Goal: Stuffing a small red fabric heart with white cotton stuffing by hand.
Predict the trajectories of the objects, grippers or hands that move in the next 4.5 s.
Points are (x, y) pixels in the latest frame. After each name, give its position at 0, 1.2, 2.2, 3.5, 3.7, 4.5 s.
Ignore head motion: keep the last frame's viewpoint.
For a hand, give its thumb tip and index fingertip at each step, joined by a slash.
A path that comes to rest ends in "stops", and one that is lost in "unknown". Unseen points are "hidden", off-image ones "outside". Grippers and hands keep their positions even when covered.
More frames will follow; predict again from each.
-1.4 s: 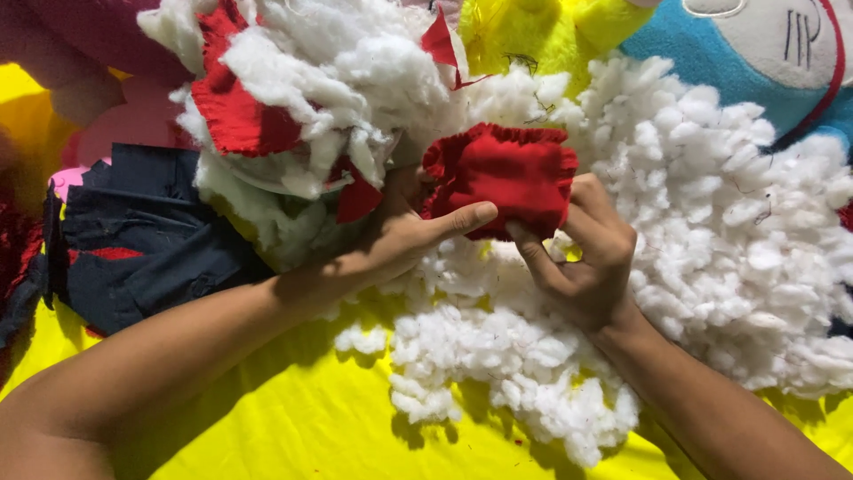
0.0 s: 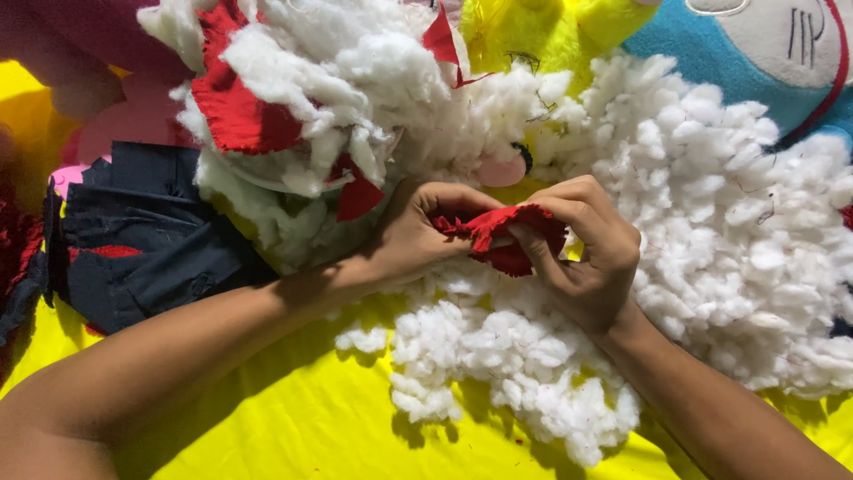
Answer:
small red fabric heart: (508, 235) (514, 197) (530, 189) (520, 184) (507, 178) (504, 180)
left hand: (497, 247)/(508, 216) (499, 211)/(481, 161) (490, 209)/(483, 169) (498, 240)/(480, 185) (484, 205)/(463, 168) (461, 227)/(489, 197)
right hand: (519, 219)/(525, 209) (540, 205)/(562, 222) (553, 206)/(580, 164) (519, 221)/(532, 216) (482, 236)/(499, 214) (541, 221)/(560, 197)

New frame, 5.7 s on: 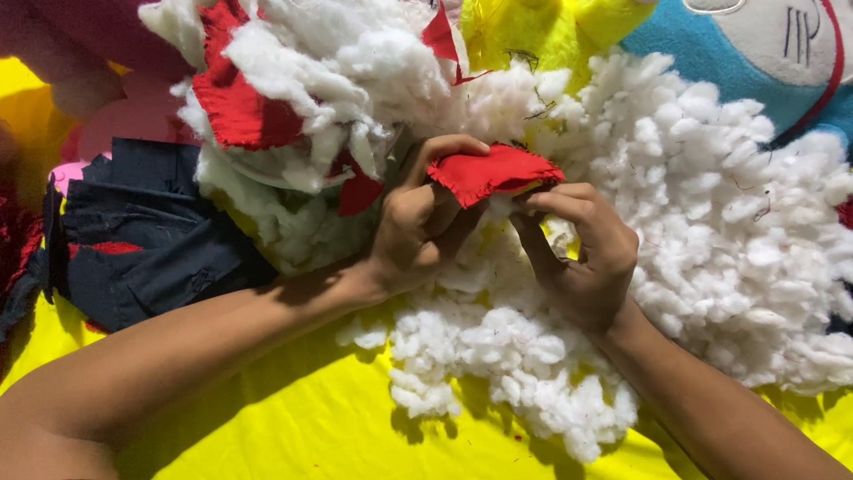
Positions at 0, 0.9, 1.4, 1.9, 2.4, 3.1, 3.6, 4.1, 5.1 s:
small red fabric heart: (493, 172) (493, 169) (488, 170) (506, 192) (500, 209) (507, 200) (508, 208) (505, 207) (503, 202)
small tuft of white cotton stuffing: hidden (508, 204) (588, 199) (578, 200) (555, 205) (560, 220) (583, 213) (585, 216) (545, 221)
left hand: (485, 201)/(475, 211) (494, 207)/(489, 202) (476, 207)/(486, 178) (479, 213)/(503, 222) (488, 221)/(508, 229) (483, 213)/(509, 220) (490, 222)/(513, 226) (491, 222)/(514, 231) (482, 213)/(509, 206)
right hand: (513, 207)/(526, 197) (501, 221)/(533, 183) (577, 200)/(598, 187) (573, 202)/(589, 214) (543, 212)/(573, 211) (554, 217)/(581, 226) (582, 219)/(604, 227) (584, 219)/(605, 224) (547, 223)/(560, 223)

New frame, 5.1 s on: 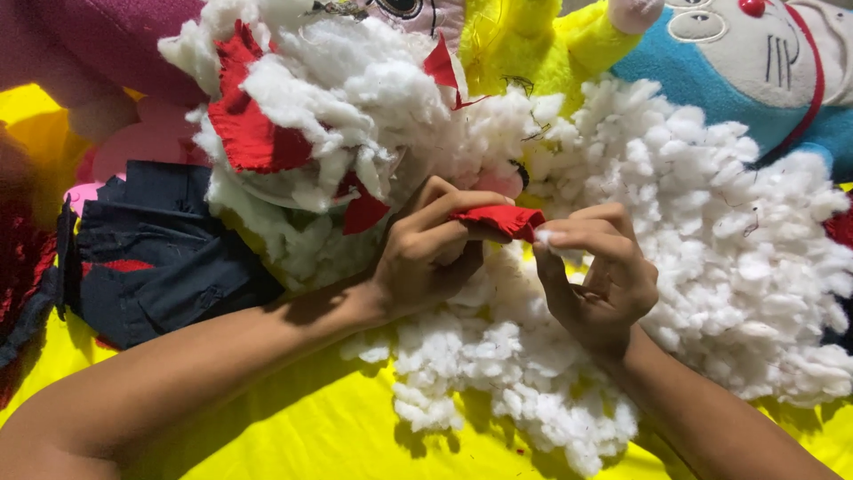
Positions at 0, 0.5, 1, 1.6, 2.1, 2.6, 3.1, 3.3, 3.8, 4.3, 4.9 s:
small red fabric heart: (501, 220) (502, 225) (500, 227) (504, 234) (506, 230) (504, 227) (504, 226) (506, 231) (506, 234) (505, 237) (493, 245)
left hand: (482, 231)/(507, 224) (485, 234)/(508, 241) (486, 236)/(506, 239) (493, 241)/(489, 250) (492, 235)/(487, 255) (491, 234)/(494, 245) (493, 243)/(499, 254) (497, 249)/(500, 254) (495, 247)/(500, 255) (496, 254)/(500, 264) (496, 251)/(507, 220)
right hand: (544, 240)/(557, 240) (543, 235)/(557, 235) (518, 254)/(524, 226) (541, 251)/(532, 241) (547, 233)/(562, 234) (518, 242)/(540, 229) (525, 249)/(560, 208) (523, 247)/(559, 232) (517, 255)/(541, 231) (529, 244)/(534, 249) (499, 261)/(513, 250)

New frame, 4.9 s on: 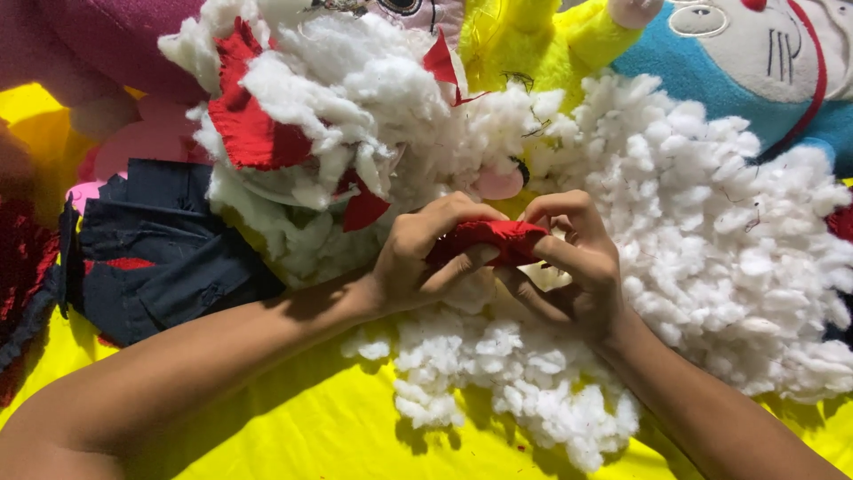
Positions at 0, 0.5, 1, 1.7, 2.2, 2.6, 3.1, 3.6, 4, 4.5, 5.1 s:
small red fabric heart: (493, 241) (500, 237) (502, 246) (500, 243) (495, 245) (491, 244) (488, 240) (491, 240) (493, 232) (501, 221) (506, 231)
left hand: (496, 247)/(508, 216) (495, 242)/(508, 216) (496, 247)/(508, 225) (497, 244)/(506, 223) (495, 243)/(505, 227) (496, 242)/(505, 224) (498, 246)/(503, 222) (497, 239)/(502, 225) (498, 235)/(503, 207) (505, 250)/(495, 204) (495, 236)/(492, 216)
right hand: (500, 257)/(513, 247) (505, 247)/(531, 233) (490, 251)/(521, 241) (499, 250)/(528, 249) (491, 256)/(516, 262) (496, 252)/(518, 254) (498, 249)/(517, 252) (492, 267)/(494, 261) (493, 250)/(511, 237) (511, 232)/(522, 228) (514, 236)/(528, 228)

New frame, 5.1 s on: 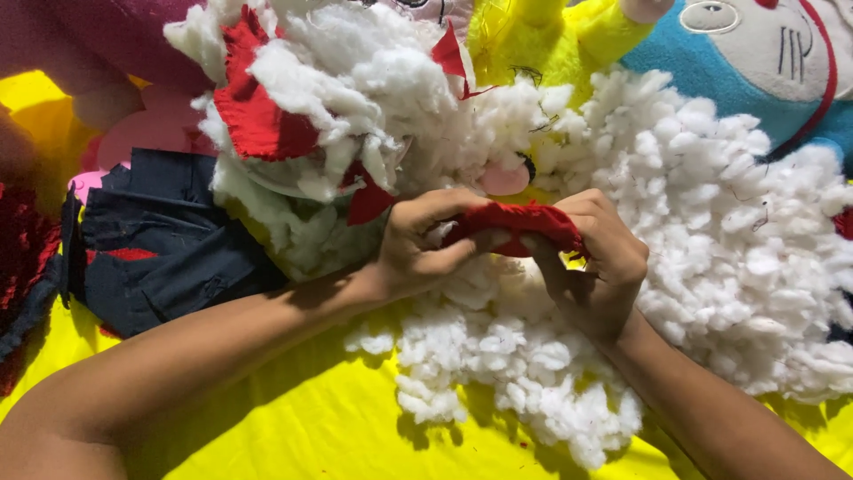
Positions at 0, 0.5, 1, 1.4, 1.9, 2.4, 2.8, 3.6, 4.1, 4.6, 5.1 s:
small red fabric heart: (513, 227) (521, 216) (515, 201) (516, 206) (509, 243) stops
left hand: (501, 231)/(499, 211) (507, 240)/(505, 211) (494, 218)/(483, 201) (495, 210)/(492, 209) (499, 224)/(485, 245) (506, 214)/(483, 247) (517, 236)/(500, 235) (502, 224)/(501, 228) (495, 219)/(490, 235) (515, 239)/(501, 245) (520, 237)/(506, 242)
right hand: (521, 231)/(535, 224) (525, 232)/(525, 221) (501, 234)/(508, 249) (503, 236)/(516, 268) (524, 245)/(528, 265) (522, 230)/(526, 264) (529, 234)/(529, 257) (519, 238)/(521, 251) (530, 221)/(529, 244) (535, 234)/(532, 253) (521, 238)/(522, 251)

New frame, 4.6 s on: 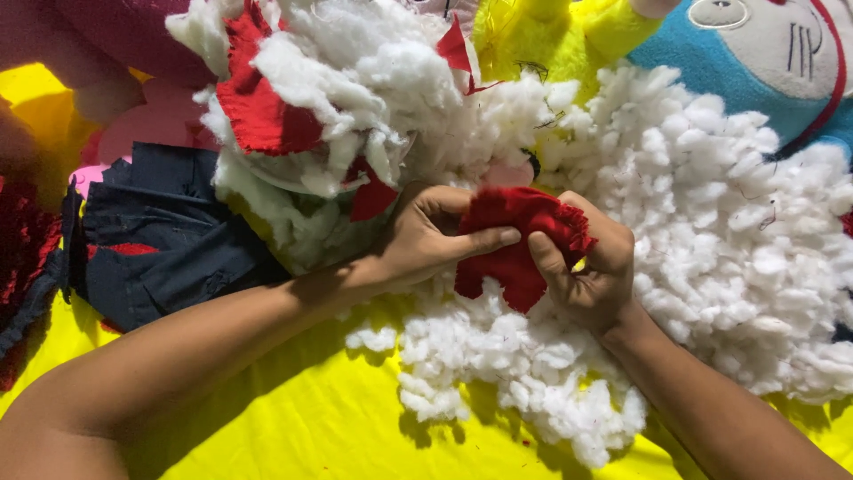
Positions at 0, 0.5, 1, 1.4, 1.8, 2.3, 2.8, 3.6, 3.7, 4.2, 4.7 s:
small red fabric heart: (518, 243) (515, 241) (558, 192) (532, 222) (533, 241) (537, 230) (531, 218) (529, 225) (531, 224) (543, 223) (596, 188)
left hand: (521, 236)/(506, 242) (526, 234)/(512, 239) (504, 208)/(499, 156) (502, 208)/(503, 168) (505, 227)/(503, 203) (516, 238)/(506, 179) (502, 208)/(510, 191) (505, 227)/(516, 202) (509, 225)/(519, 198) (513, 219)/(531, 202) (577, 203)/(597, 158)
right hand: (541, 231)/(537, 250) (526, 235)/(527, 248) (578, 220)/(597, 208) (541, 219)/(557, 235) (516, 229)/(524, 211) (540, 212)/(550, 223) (554, 210)/(540, 210) (552, 251)/(531, 232) (552, 248)/(532, 229) (563, 241)/(540, 224) (599, 214)/(584, 187)

